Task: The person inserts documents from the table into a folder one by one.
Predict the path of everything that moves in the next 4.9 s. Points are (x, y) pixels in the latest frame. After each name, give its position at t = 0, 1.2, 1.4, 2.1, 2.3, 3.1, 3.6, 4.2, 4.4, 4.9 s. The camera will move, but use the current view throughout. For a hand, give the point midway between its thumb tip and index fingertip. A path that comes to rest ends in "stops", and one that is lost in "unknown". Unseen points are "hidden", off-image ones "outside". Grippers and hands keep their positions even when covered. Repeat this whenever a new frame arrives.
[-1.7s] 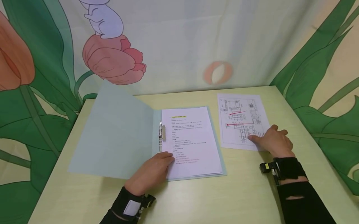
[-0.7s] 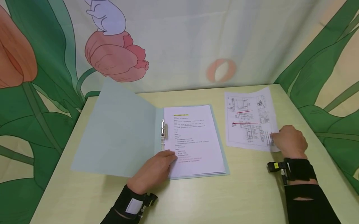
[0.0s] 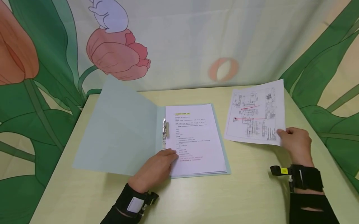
white sheet with technical drawing and red arrows: (257, 114) (199, 135) (198, 139) (197, 138) (197, 138) (196, 138) stops
right hand: (277, 131) (226, 148) (224, 151) (221, 152) (221, 152) (221, 152) (221, 152) (222, 150) (214, 148) (201, 149)

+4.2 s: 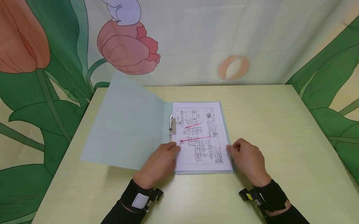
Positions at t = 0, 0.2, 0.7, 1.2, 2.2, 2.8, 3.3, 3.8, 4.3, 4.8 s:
left hand: (177, 151) (182, 154) (180, 154) (175, 120) (174, 116) (171, 126) (171, 137) (171, 146) (172, 149) (172, 149)
right hand: (227, 148) (218, 145) (205, 146) stops

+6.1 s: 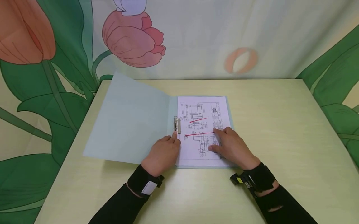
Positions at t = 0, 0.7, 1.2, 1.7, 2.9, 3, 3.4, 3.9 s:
light blue folder with metal clip: (167, 128) (167, 128) (178, 129) (179, 129) (208, 126) (209, 125) (209, 126) hidden
left hand: (176, 144) (180, 140) (148, 126) (124, 114) (191, 122) (192, 125) (191, 132) unknown
right hand: (210, 138) (212, 136) (221, 136) (223, 136) (231, 126) (235, 124) (237, 123) unknown

